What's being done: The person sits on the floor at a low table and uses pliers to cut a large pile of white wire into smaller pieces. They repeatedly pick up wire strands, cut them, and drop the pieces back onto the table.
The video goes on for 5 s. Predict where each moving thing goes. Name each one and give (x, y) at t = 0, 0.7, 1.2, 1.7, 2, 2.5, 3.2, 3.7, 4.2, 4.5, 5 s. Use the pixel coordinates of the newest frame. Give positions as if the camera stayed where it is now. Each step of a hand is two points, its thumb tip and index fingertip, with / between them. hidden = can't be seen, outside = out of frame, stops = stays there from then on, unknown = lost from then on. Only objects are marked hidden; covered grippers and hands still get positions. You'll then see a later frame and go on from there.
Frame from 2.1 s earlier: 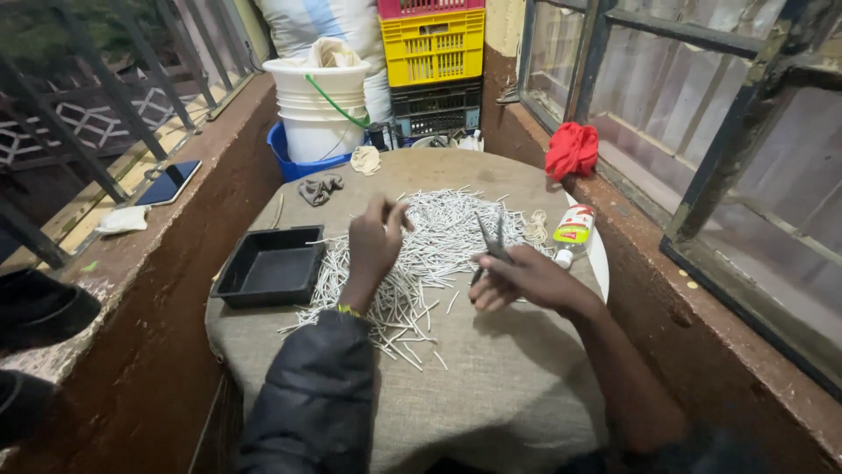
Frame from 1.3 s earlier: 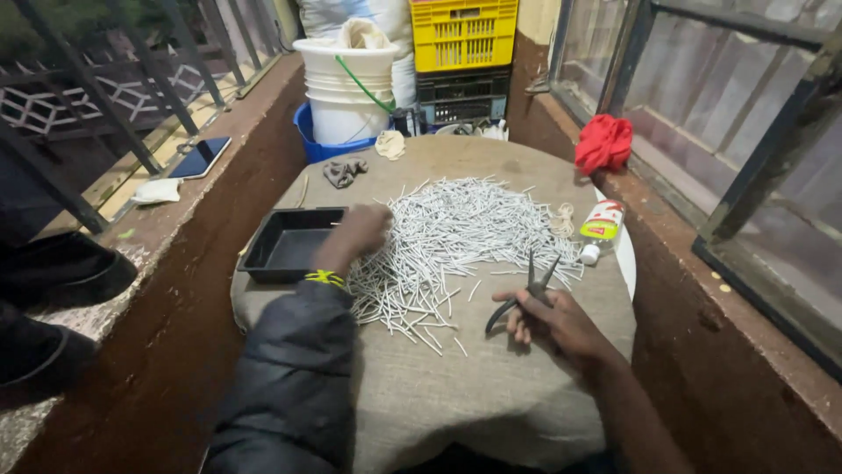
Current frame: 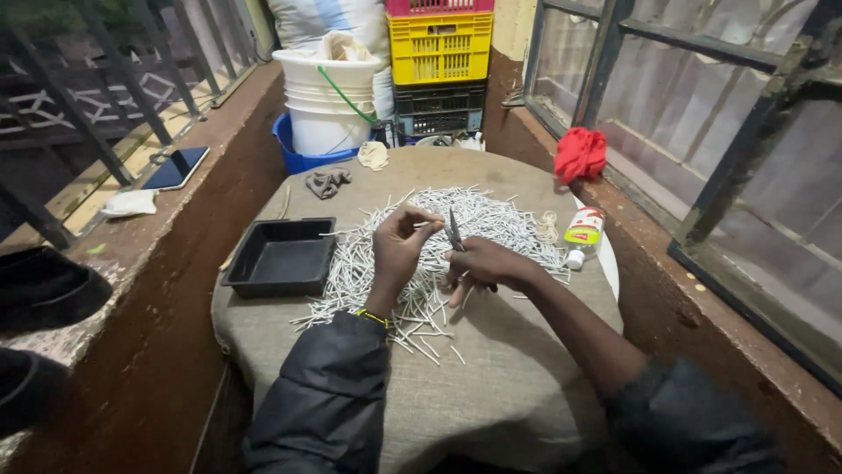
dark needle-nose pliers: (458, 245) (452, 232) (454, 234) (453, 234) (448, 224) (451, 232) (452, 230) (458, 238) (475, 227) (473, 228) (466, 237)
left hand: (445, 223)/(435, 219) (444, 230)/(434, 225) (441, 231)/(431, 231) (421, 234)/(434, 234) (420, 222)/(431, 224) (423, 232)/(437, 229) (425, 233)/(441, 229) (428, 233)/(441, 230) (426, 231)/(440, 228) (434, 230)/(442, 230) (418, 223)/(425, 221)
right hand: (439, 256)/(444, 285) (442, 244)/(448, 266) (441, 240)/(462, 264) (440, 243)/(456, 263) (432, 243)/(448, 251) (452, 242)/(456, 261) (451, 248)/(472, 250) (465, 258)/(476, 260) (476, 236)/(462, 237) (460, 230)/(453, 244) (449, 244)/(465, 256)

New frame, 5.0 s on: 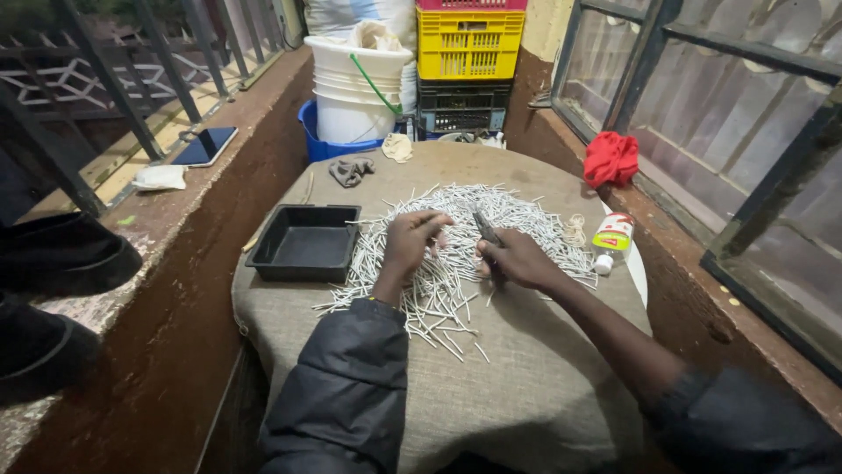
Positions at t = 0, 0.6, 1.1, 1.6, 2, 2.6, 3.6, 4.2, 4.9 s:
dark needle-nose pliers: (489, 236) (500, 224) (515, 206) (514, 238) (513, 243) (511, 244) (494, 236) (479, 238) (482, 239)
white wire strand: (443, 221) (443, 238) (405, 191) hidden hidden hidden hidden hidden hidden
white wire strand: hidden hidden hidden hidden (422, 167) hidden (472, 213) (463, 237) (463, 239)
left hand: (443, 218)/(449, 216) (437, 241)/(452, 239) (402, 196)/(405, 203) (385, 228)/(383, 230) (399, 190)/(405, 183) (405, 203)/(401, 201) (475, 216)/(474, 212) (468, 238)/(458, 231) (471, 241)/(461, 237)
right hand: (472, 241)/(486, 255) (514, 229)/(517, 232) (500, 207)/(508, 233) (495, 240)/(484, 258) (497, 244)/(486, 258) (498, 247)/(483, 258) (482, 254)/(489, 284) (469, 257)/(480, 276) (465, 254)/(480, 274)

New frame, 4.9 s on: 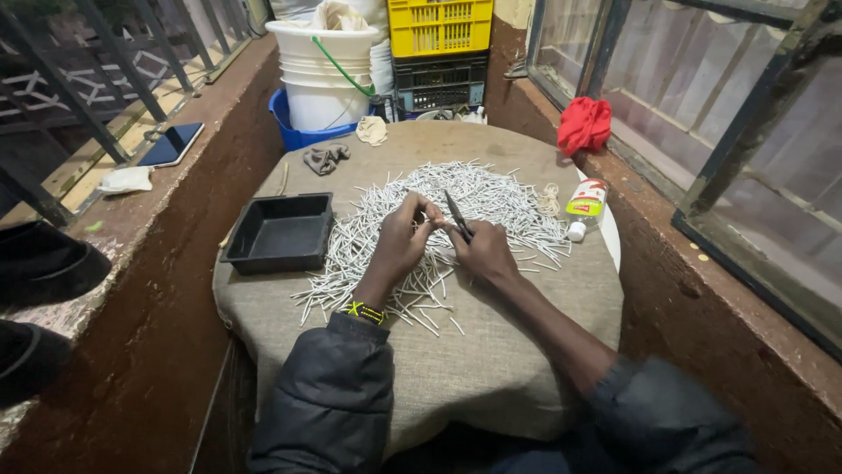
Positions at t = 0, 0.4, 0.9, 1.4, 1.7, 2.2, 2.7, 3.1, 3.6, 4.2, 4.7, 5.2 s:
dark needle-nose pliers: (459, 220) (449, 213) (452, 213) (451, 216) (451, 210) (475, 209) (480, 211) (473, 204) (461, 209) (477, 153) (506, 180) (523, 250)
white wire strand: (439, 221) (427, 218) (434, 215) (437, 220) (436, 217) (427, 219) (425, 218) (421, 215) (431, 208) (404, 201) (384, 195) hidden
left hand: (447, 223)/(436, 220) (434, 214)/(421, 213) (436, 215)/(420, 215) (437, 217)/(422, 221) (435, 214)/(421, 218) (435, 216)/(416, 216) (431, 219)/(409, 214) (425, 216)/(412, 209) (430, 215)/(437, 203) (403, 208)/(408, 200) (386, 193)/(390, 194) (360, 205)/(368, 197)
right hand: (443, 236)/(459, 255) (424, 238)/(441, 244) (452, 227)/(454, 239) (447, 232)/(457, 251) (451, 224)/(465, 233) (481, 238)/(480, 233) (472, 219)/(475, 241) (474, 213)/(482, 221) (454, 220)/(450, 230) (481, 163)/(491, 170) (493, 193)/(498, 212) (504, 253)/(490, 261)

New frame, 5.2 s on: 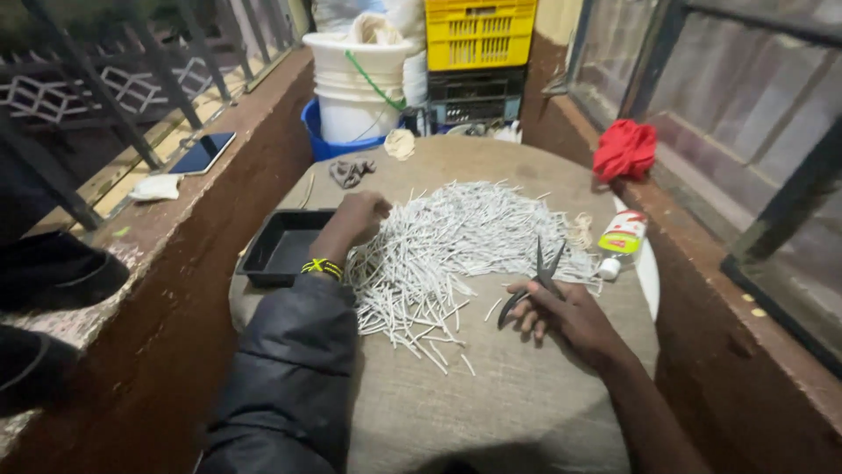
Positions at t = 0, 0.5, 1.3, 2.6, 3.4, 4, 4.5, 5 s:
dark needle-nose pliers: (543, 280) (535, 289) (534, 287) (479, 248) (471, 232) (465, 229) stops
white wire strand: hidden (398, 225) (380, 183) (463, 236) (455, 231) stops
left hand: (382, 219)/(390, 211) (402, 233)/(401, 220) (384, 191)/(386, 175) (471, 240)/(462, 230) (457, 231)/(450, 228) (452, 228)/(443, 226) stops
right hand: (523, 283)/(508, 289) (516, 296)/(503, 300) (518, 295)/(503, 299) (459, 266)/(473, 283) (445, 255)/(463, 260) (449, 244)/(463, 262) (457, 244)/(467, 267) (459, 245)/(477, 266)

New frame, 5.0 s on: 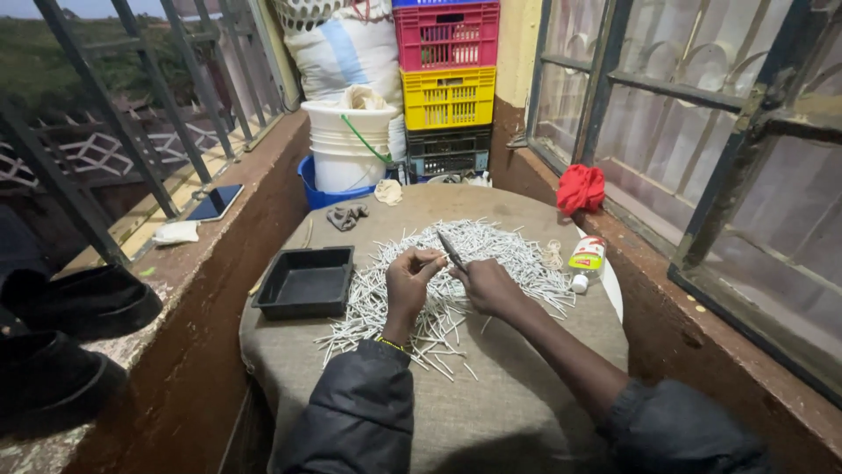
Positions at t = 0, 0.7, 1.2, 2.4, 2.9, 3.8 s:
dark needle-nose pliers: (454, 257) (469, 259) (475, 256) (452, 244) (490, 230) (509, 227)
white wire strand: (443, 261) (438, 256) (426, 260) (421, 266) (423, 254) hidden
left hand: (447, 260)/(436, 259) (435, 252)/(429, 257) (434, 254)/(428, 262) (416, 258)/(426, 264) (417, 244)/(427, 252) (468, 225)/(460, 232)
right hand: (450, 272)/(466, 290) (462, 268)/(449, 266) (466, 264)/(469, 278) (466, 260)/(461, 249) (484, 240)/(482, 237) (502, 246)/(500, 258)

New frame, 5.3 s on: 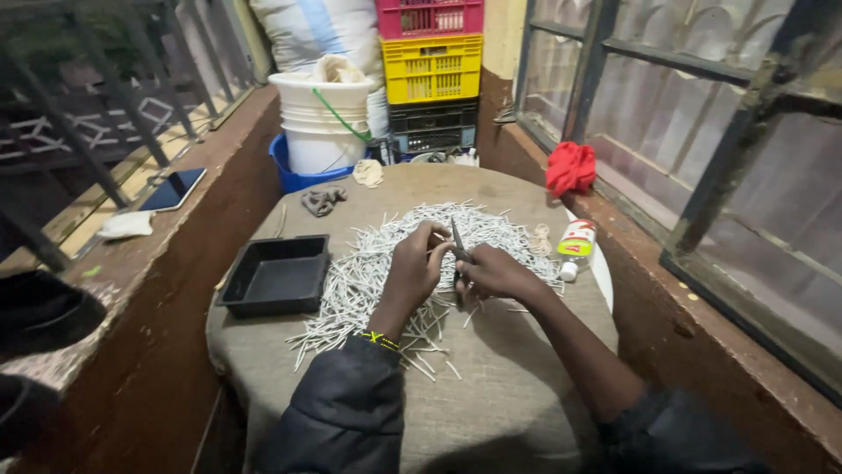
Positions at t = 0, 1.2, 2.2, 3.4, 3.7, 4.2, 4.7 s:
dark needle-nose pliers: (460, 252) (445, 253) (443, 254) (440, 253) (438, 254) (435, 248) (475, 218)
white wire strand: (447, 242) (429, 255) (423, 250) (407, 247) (408, 246) (404, 241) (391, 236)
left hand: (451, 242)/(447, 232) (428, 248)/(426, 271) (420, 246)/(422, 271) (406, 236)/(412, 265) (407, 241)/(410, 268) (399, 235)/(410, 262) (389, 235)/(404, 258)
right hand: (454, 265)/(460, 283) (430, 264)/(450, 292) (437, 269)/(442, 298) (440, 282)/(428, 281) (450, 280)/(436, 286) (442, 276)/(437, 272) (477, 231)/(477, 230)

